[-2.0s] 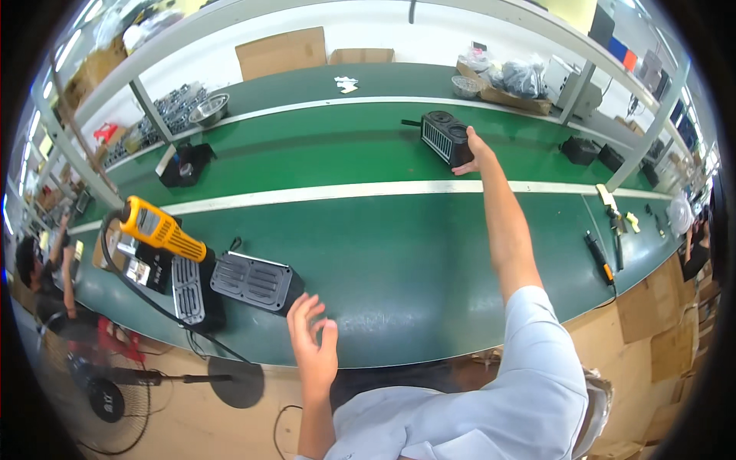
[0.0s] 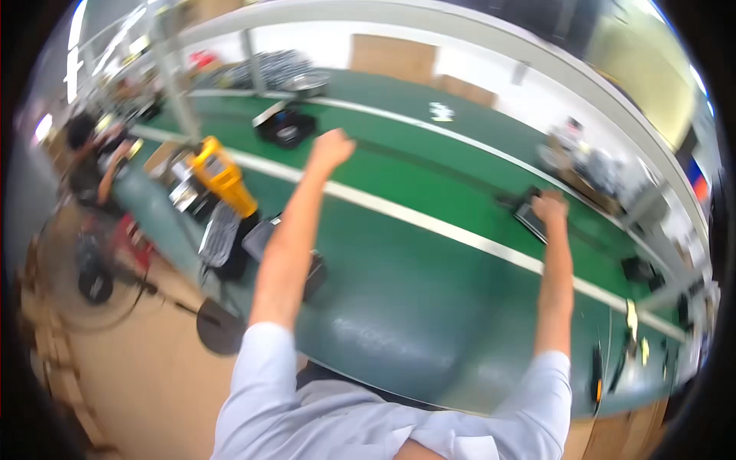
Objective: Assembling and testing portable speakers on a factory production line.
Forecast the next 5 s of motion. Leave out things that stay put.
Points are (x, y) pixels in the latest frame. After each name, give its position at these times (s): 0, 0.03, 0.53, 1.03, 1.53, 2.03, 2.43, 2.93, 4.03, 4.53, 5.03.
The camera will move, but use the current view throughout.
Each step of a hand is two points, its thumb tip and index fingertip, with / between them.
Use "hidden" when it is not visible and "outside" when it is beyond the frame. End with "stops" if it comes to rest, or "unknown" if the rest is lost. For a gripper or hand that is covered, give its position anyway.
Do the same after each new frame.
black speaker with solar panel: (536, 215) (537, 217) (552, 216) (558, 225) (565, 232) (568, 227) (590, 217) (592, 191) (550, 220) (565, 229) (565, 229)
black speaker housing with solar panel: (283, 124) (283, 124) (283, 124) (283, 124) (283, 124) (283, 124) (283, 124) (283, 124) (283, 124) (283, 124) (345, 145)
left hand: (351, 142)/(344, 145) (353, 144)/(346, 146) (517, 174)/(512, 174) (551, 186)/(543, 192) (556, 196)/(558, 201) (566, 207)/(557, 202) (574, 192)/(572, 196) (568, 165)/(575, 166) (546, 200)/(538, 201) (523, 153)/(517, 150) (341, 137)/(336, 134)
right hand: (537, 198)/(546, 195) (540, 198)/(549, 194) (587, 246)/(578, 248) (586, 237)/(571, 244) (583, 238)/(579, 252) (590, 238)/(587, 238) (568, 208)/(569, 211) (577, 201)/(589, 199) (569, 230)/(560, 244) (594, 234)/(595, 232) (632, 254)/(633, 243)

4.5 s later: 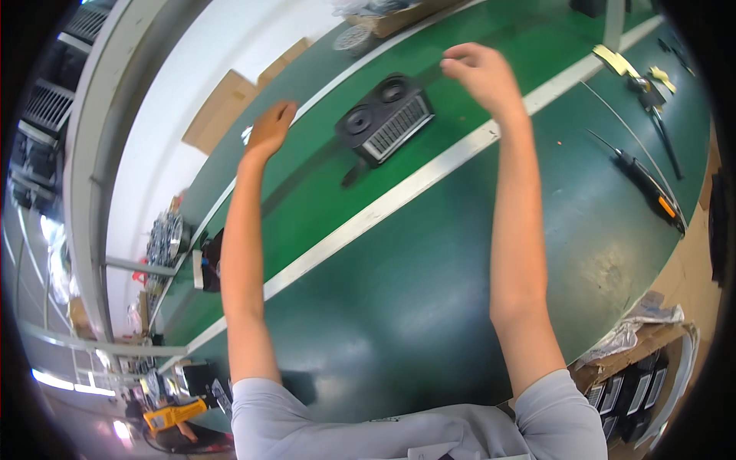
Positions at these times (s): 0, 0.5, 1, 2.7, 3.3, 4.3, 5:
black speaker housing with solar panel: (209, 263) (234, 247) (241, 237) (349, 382) (362, 393) (365, 398) (356, 395)
black front panel with speaker drivers: hidden hidden hidden (347, 341) (376, 357) stops
left hand: (290, 108)/(291, 108) (217, 266)/(214, 267) (228, 238)/(229, 236) (310, 376)/(302, 365) (328, 356)/(327, 346) (348, 355)/(343, 344) (354, 300)/(359, 277)
right hand: (443, 62)/(445, 55) (482, 36)/(465, 17) (592, 372)/(593, 360) (341, 373)/(343, 362) (341, 362)/(341, 362) (351, 382)/(342, 368) (448, 375)/(444, 358)

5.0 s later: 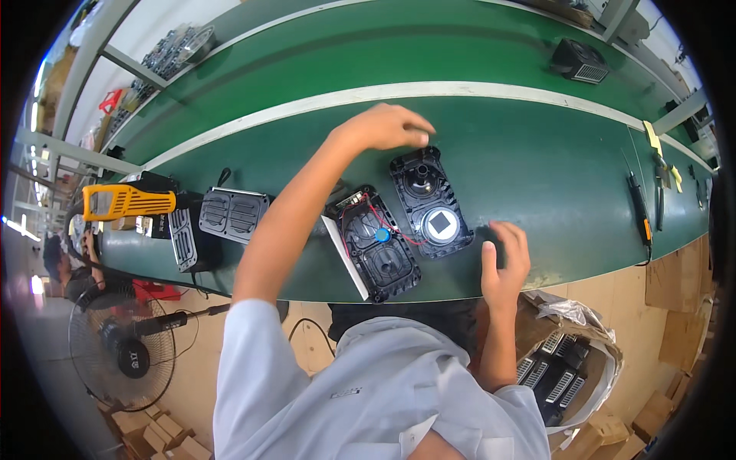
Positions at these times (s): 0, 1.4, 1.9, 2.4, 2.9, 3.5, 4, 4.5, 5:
black speaker housing with solar panel: (375, 244) (367, 265) (365, 255) (363, 251) (365, 250) (375, 247) (372, 248) stops
black front panel with speaker drivers: (431, 202) (402, 229) (378, 233) (373, 231) (377, 226) (391, 229) (380, 230) stops
left hand: (424, 143)/(429, 130) (359, 230)/(364, 222) (377, 254)/(335, 207) (379, 258)/(329, 204) (379, 250)/(319, 209) (342, 230)/(341, 223) (340, 237)/(332, 234) (337, 228)/(331, 229) (336, 244)/(332, 239)
right hand: (487, 245)/(491, 226) (396, 243)/(428, 170) (389, 261)/(371, 193) (382, 262)/(361, 198) (386, 261)/(361, 202) (402, 284)/(378, 219) (378, 247)/(366, 192) stops

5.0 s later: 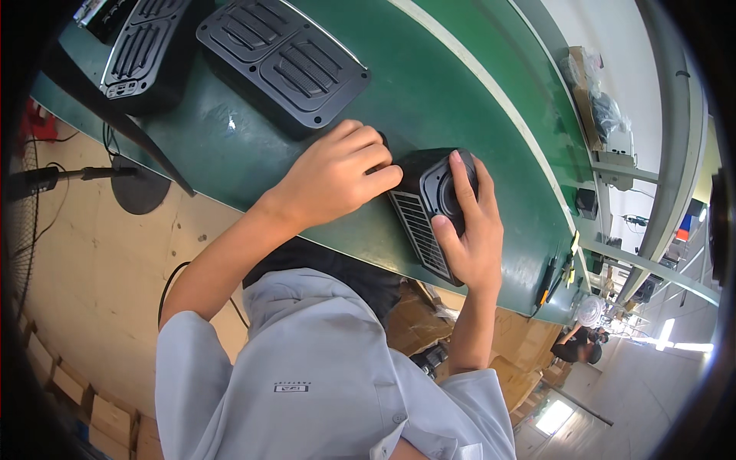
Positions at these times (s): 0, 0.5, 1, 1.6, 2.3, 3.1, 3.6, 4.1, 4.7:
black speaker housing with solar panel: (429, 215) (432, 217) (433, 219) (434, 213) (453, 221) (464, 237) (448, 239) (443, 241) (585, 102)
left hand: (381, 180)/(387, 174) (389, 176)/(392, 171) (390, 177)/(406, 159) (390, 176)/(393, 166) (412, 176)/(430, 124) (416, 194)/(416, 159) (386, 275)/(389, 181) (392, 261)/(386, 189) (375, 209)/(382, 174)
right hand: (435, 217)/(454, 158) (432, 220)/(450, 158) (435, 218)/(454, 157) (432, 218)/(453, 157) (434, 214)/(454, 160) (455, 284)/(466, 234) (458, 284)/(465, 226) (447, 284)/(461, 224) (534, 116)/(586, 108)

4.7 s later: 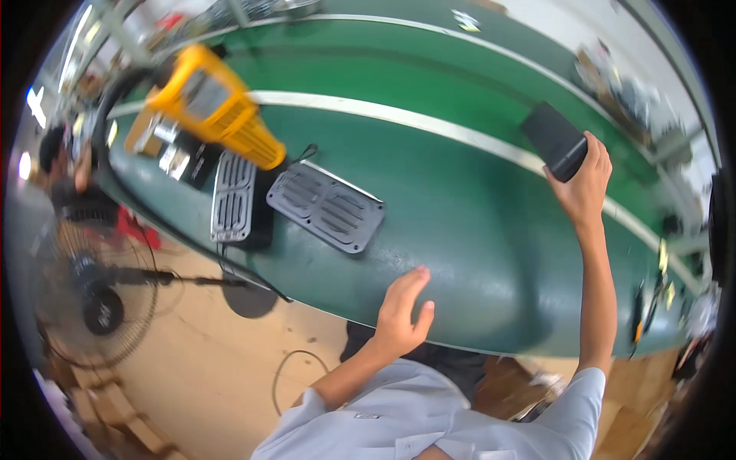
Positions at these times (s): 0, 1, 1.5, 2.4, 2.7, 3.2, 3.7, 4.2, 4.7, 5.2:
black speaker housing with solar panel: (555, 140) (601, 172) stops
black speaker with grille and antenna: (325, 207) (329, 203) (387, 246) (393, 256) (389, 257) (389, 261) (404, 261) (407, 260) (409, 261) (393, 258)
yellow electric screwdriver: (219, 109) (219, 109) (252, 115) (440, 131) (471, 177) (333, 189) (501, 224) (533, 211) (553, 202) (540, 198)
left hand: (428, 301)/(425, 274) (283, 180)/(257, 172) (393, 221)/(387, 191) (383, 210)/(389, 197) (385, 213)/(388, 197) (388, 218)/(393, 198) (396, 218)/(402, 199) (400, 217)/(407, 198) (399, 217)/(405, 199) (391, 216)/(399, 195)
right hand: (552, 166)/(587, 129) (437, 93)/(435, 57) (244, 168)/(230, 114) (402, 126)/(388, 85) (529, 154)/(425, 143) (335, 67)/(250, 204) (546, 295)/(433, 174) (570, 281)/(475, 157) (601, 260)/(499, 140) (537, 232)/(503, 166)

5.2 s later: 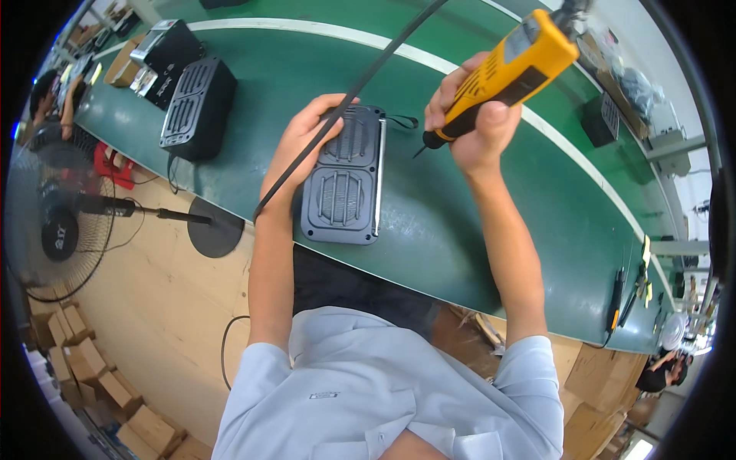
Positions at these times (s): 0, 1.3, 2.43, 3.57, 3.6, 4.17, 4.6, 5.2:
yellow electric screwdriver: (503, 78) (487, 111) (485, 56) (483, 74) (472, 69) (463, 72) (456, 75) (541, 100)
right hand: (498, 112)/(463, 59) (528, 59)/(460, 47) (540, 76)/(444, 67) (454, 123)/(451, 39) (436, 106)/(441, 42) (438, 101)/(427, 60) (436, 99)/(426, 49) (603, 115)/(510, 60)

